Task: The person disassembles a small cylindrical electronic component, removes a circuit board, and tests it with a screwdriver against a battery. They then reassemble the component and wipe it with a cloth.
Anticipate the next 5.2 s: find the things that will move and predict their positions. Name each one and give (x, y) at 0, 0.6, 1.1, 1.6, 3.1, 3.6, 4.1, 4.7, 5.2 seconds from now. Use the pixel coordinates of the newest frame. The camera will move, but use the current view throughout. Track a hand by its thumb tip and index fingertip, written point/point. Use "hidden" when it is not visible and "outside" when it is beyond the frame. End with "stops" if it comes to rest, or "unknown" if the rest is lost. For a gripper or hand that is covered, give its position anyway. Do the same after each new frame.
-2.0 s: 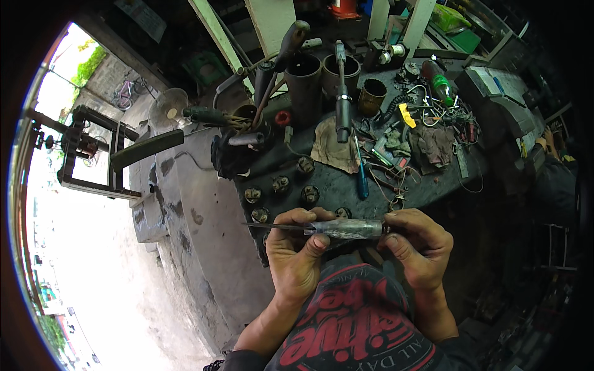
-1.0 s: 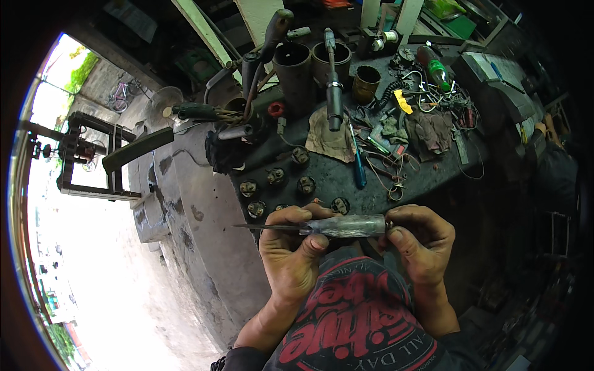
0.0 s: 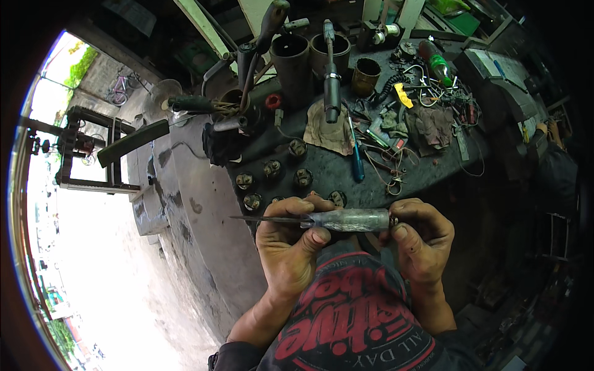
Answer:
clear-handled test probe screwdriver: (332, 221) (332, 219) (330, 217) (329, 214) (210, 341) outside outside outside outside
left hand: (326, 237)/(305, 205) (323, 238)/(302, 205) (325, 233)/(301, 201) (320, 227)/(300, 195) (212, 340)/(213, 324) outside/(261, 370) outside outside outside
right hand: (397, 230)/(396, 212) (389, 232)/(391, 212) (388, 229)/(388, 209) (384, 227)/(386, 208) (221, 350)/(211, 346) (233, 366)/(232, 367) outside unknown

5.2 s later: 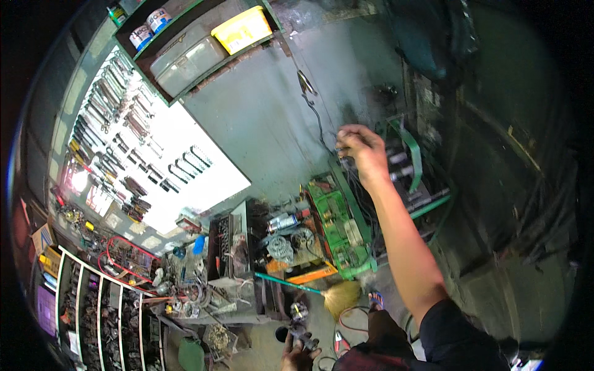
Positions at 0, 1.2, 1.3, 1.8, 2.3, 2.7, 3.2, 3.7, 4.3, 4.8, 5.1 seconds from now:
clear-handled test probe screwdriver: (299, 333) (334, 216) (334, 214) (340, 210) stops
metal clamp on black cable: (305, 83) (323, 148) (324, 152) (328, 183) (332, 195) stops
left hand: (299, 341)/(297, 330) (328, 211)/(333, 212) (329, 208)/(334, 209) (334, 206)/(339, 206) (331, 207)/(337, 206) (333, 207)/(338, 205) stops
right hand: (343, 132)/(342, 128) (333, 154)/(334, 144) (336, 161)/(334, 147) (346, 188)/(334, 177) (348, 200)/(337, 189) stops

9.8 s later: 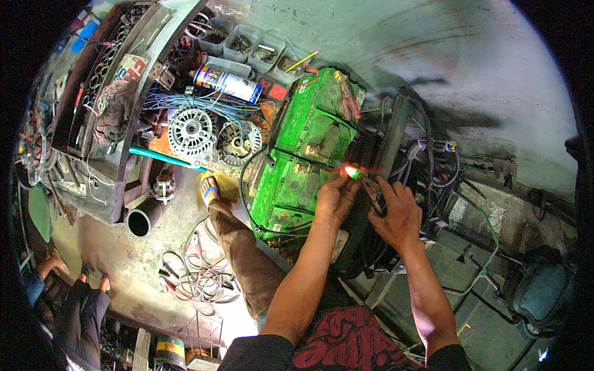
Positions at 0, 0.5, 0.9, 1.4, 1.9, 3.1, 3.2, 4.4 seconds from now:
clear-handled test probe screwdriver: (344, 169) (345, 167) (338, 174) (320, 151) (263, 267) outside outside outside
metal clamp on black cable: (373, 193) (383, 198) (480, 217) (552, 197) (571, 182) hidden hidden hidden
left hand: (343, 171)/(349, 164) (341, 169)/(349, 164) (333, 171)/(340, 166) (311, 159)/(317, 144) (252, 277)/(254, 249) outside outside outside
right hand: (373, 214)/(382, 178) (381, 219)/(392, 183) (472, 221)/(489, 206) (557, 176)/(549, 182) (575, 172)/(564, 170) outside outside outside

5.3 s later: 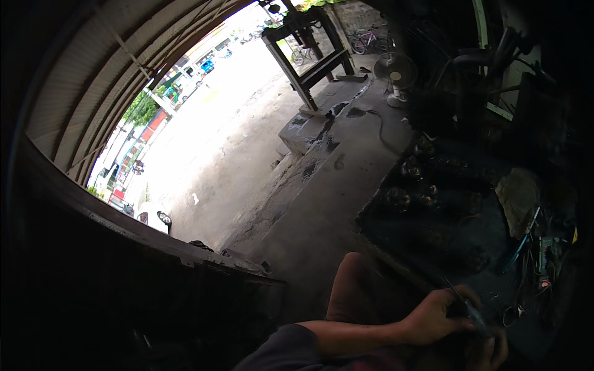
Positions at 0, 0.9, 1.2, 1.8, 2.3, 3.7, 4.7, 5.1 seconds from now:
clear-handled test probe screwdriver: (471, 312) (425, 331) (413, 329) (409, 329) (410, 334) (412, 334) (416, 338) (413, 341)
left hand: (469, 328)/(476, 308) (420, 339)/(424, 322) (412, 340)/(419, 320) (407, 347)/(415, 322) (407, 351)/(413, 327) (412, 342)/(410, 324) (411, 353)/(422, 332) (412, 360)/(422, 337)
right hand: (491, 336)/(483, 334) (438, 352)/(447, 340) (428, 356)/(440, 345) (425, 357)/(437, 347) (425, 364)/(435, 355) (419, 362)/(431, 359) (418, 368)/(438, 360) (433, 364)/(423, 363)

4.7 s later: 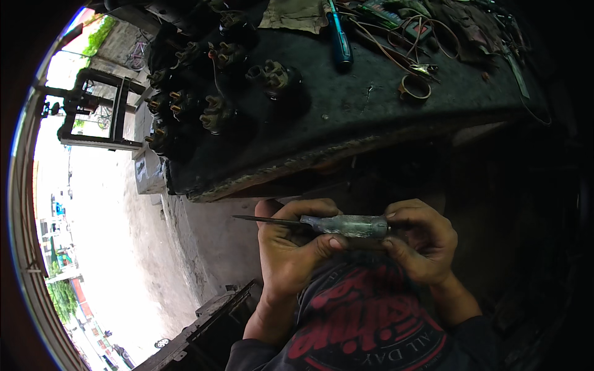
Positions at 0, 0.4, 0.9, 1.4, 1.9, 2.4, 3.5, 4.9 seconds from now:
clear-handled test probe screwdriver: (331, 224) (334, 230) (335, 224) (307, 227) (315, 241) (311, 245) (231, 246) (247, 234)
small circuit board with end cap: hidden hidden hidden (408, 233) (412, 230) (406, 226) (400, 220) (400, 226)
left hand: (347, 243)/(332, 210) (356, 250)/(335, 215) (351, 240)/(335, 208) (265, 223)/(302, 204) (272, 229)/(321, 224) (263, 229)/(314, 226) (250, 251)/(221, 225) (272, 235)/(240, 220)
right hand: (383, 245)/(392, 215) (395, 222)/(384, 231) (390, 235)/(392, 211) (430, 229)/(420, 215) (429, 225)/(413, 213) (426, 222)/(408, 211) (422, 217)/(407, 205) (420, 223)/(407, 209)

